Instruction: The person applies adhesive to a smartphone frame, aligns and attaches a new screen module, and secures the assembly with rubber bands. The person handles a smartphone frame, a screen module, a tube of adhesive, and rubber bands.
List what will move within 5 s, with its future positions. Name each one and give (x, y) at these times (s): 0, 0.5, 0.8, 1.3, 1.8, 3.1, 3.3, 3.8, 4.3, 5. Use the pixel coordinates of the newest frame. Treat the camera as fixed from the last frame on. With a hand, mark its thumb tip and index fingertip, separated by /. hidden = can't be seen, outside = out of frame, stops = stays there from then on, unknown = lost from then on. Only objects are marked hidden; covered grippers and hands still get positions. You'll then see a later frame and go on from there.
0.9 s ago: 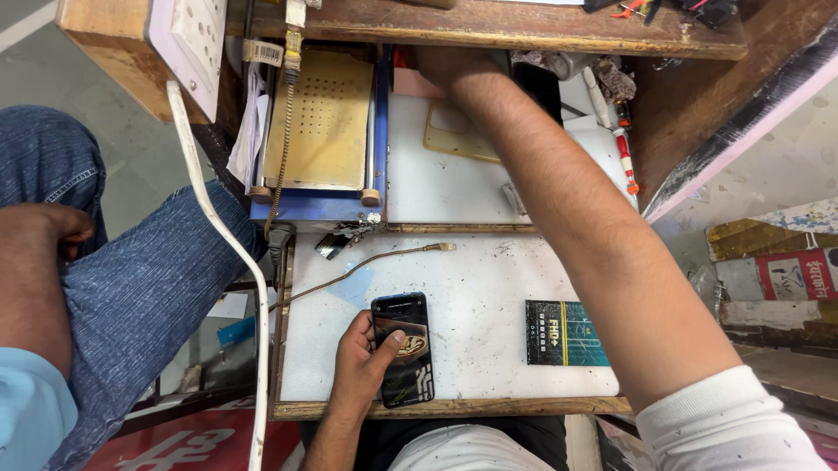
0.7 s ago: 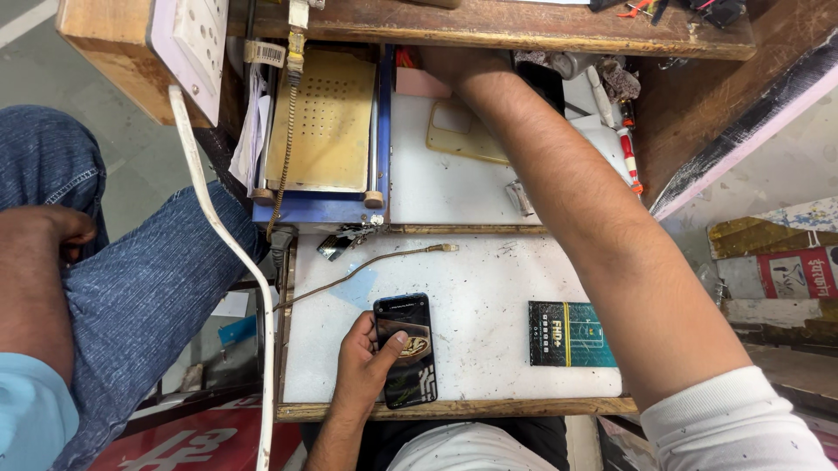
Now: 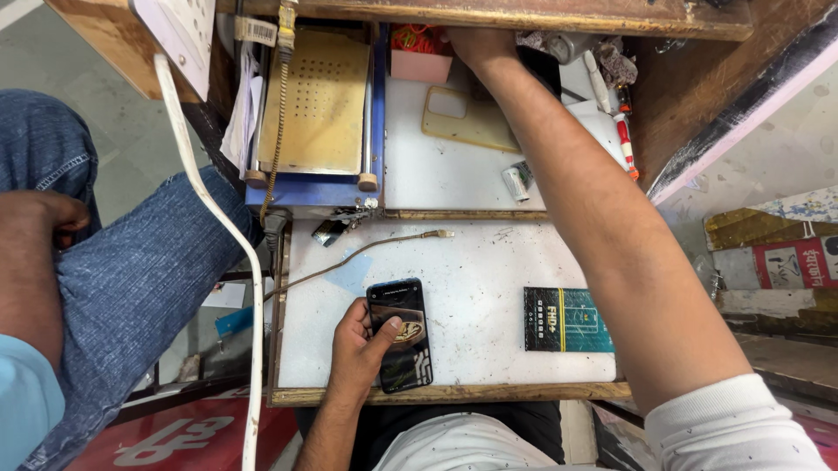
black smartphone with blue frame: (401, 335) (408, 333) (407, 336) (399, 330) (396, 326) (406, 342) (429, 360) (460, 383) (378, 282) (510, 344)
bunch of orange rubber bands: hidden (483, 267) (498, 286) stops
orange rubber band: hidden hidden hidden hidden hidden (514, 278) (487, 322) (508, 335) (409, 317) (543, 340)
left hand: (399, 319)/(395, 307) (406, 321)/(401, 307) (404, 322)/(398, 307) (391, 314)/(383, 299) (393, 316)/(387, 304) (407, 327)/(403, 310) (431, 340)/(429, 321) (462, 363)/(468, 336) (360, 263)/(354, 241) (494, 354)/(487, 341)
right hand: (440, 17)/(440, 24) (496, 260)/(482, 246) (564, 314)/(532, 289) outside (588, 421)/(587, 410) (524, 280)/(519, 278) (491, 319)/(485, 319) (520, 320)/(516, 334) (507, 416)/(501, 419) (625, 315)/(514, 314)

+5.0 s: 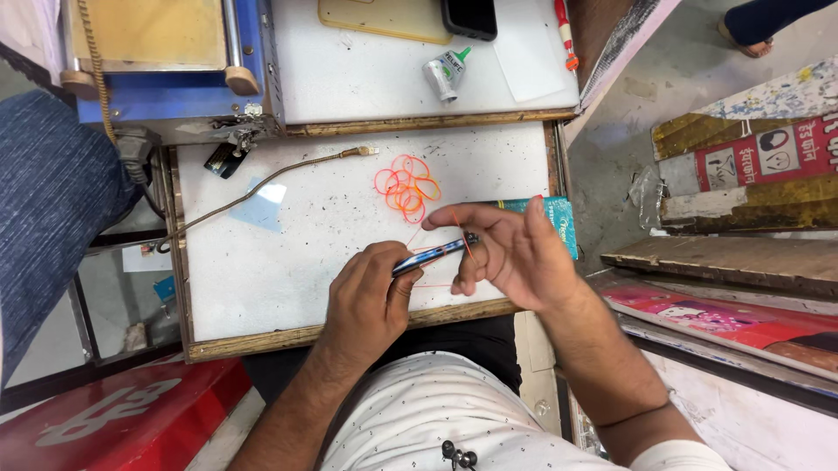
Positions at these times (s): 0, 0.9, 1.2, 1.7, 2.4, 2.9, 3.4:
black smartphone with blue frame: (432, 254) (425, 304) (417, 300) (406, 232) (371, 255) (321, 283) (380, 290)
orange rubber band: (466, 246) (433, 308) (425, 307) (410, 247) (370, 272) (311, 295) (365, 291)
orange rubber band: hidden hidden hidden hidden hidden (421, 215) (425, 249)
left hand: (418, 268)/(407, 254) (431, 293)/(425, 271) (420, 288)/(415, 266) (350, 281)/(327, 250) (326, 283)/(317, 250) (316, 268)/(293, 236) (381, 280)/(380, 245)
right hand: (547, 203)/(437, 224) (514, 229)/(461, 253) (495, 232)/(450, 239) (460, 223)/(447, 208) (428, 262)/(416, 236) (423, 231)/(428, 220) (437, 242)/(434, 245)

